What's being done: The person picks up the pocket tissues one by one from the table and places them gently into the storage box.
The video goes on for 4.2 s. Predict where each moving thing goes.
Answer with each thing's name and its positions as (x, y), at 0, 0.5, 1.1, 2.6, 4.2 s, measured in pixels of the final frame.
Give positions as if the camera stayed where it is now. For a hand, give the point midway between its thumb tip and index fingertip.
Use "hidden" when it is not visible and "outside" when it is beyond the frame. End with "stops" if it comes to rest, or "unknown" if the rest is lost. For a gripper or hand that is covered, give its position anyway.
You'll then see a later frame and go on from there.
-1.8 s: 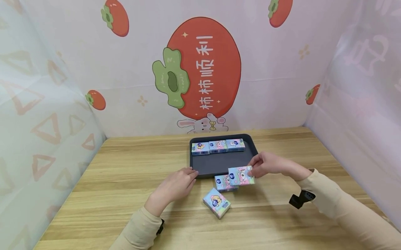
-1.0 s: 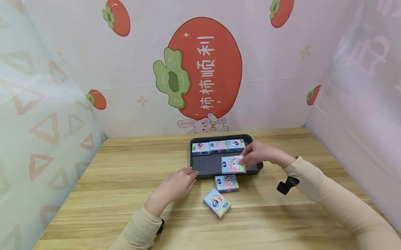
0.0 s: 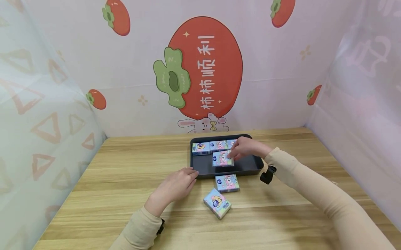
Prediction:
blue tissue pack with pink cartoon: (223, 159) (219, 158) (215, 157) (208, 158) (202, 158)
right hand: (226, 155) (221, 156) (218, 155) (210, 155) (206, 155)

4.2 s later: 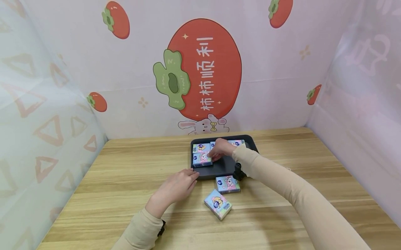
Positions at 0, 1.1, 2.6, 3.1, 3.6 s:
right hand: (206, 156) (207, 157) (214, 155) (221, 160) (225, 168)

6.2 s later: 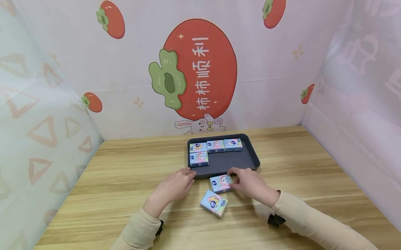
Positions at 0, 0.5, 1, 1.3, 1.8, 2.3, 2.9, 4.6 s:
blue tissue pack with pink cartoon: (222, 183) (222, 184) (222, 184) (222, 185) (222, 185) (223, 186) (224, 186) (228, 177)
right hand: (226, 182) (225, 184) (224, 184) (223, 185) (223, 185) (225, 186) (227, 185) (231, 172)

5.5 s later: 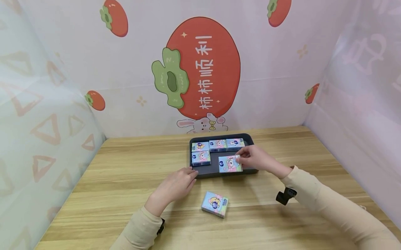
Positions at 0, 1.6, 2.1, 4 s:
blue tissue pack with pink cartoon: (231, 164) (227, 156) (224, 156) (220, 155)
right hand: (234, 159) (229, 152) (227, 151) (223, 152)

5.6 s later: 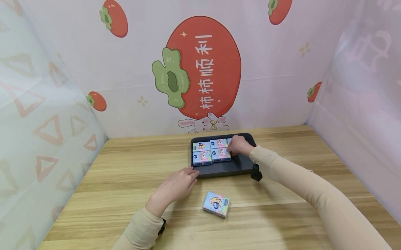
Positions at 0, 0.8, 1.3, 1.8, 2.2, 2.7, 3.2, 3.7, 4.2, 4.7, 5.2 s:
right hand: (225, 152) (228, 150) (228, 155) (226, 163) (224, 172) (222, 184) (218, 198) (219, 208) stops

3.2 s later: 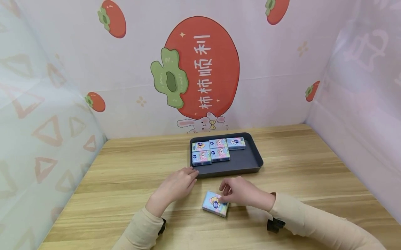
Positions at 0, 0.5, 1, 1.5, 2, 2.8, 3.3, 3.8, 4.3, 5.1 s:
blue tissue pack with yellow cartoon: (216, 203) (215, 204) (216, 205) (216, 205) (216, 205) (221, 201) (223, 199) (227, 193) (229, 185) (232, 175)
right hand: (217, 197) (218, 207) (218, 208) (218, 208) (219, 208) (224, 200) (227, 198) (230, 189) (232, 182) (234, 172)

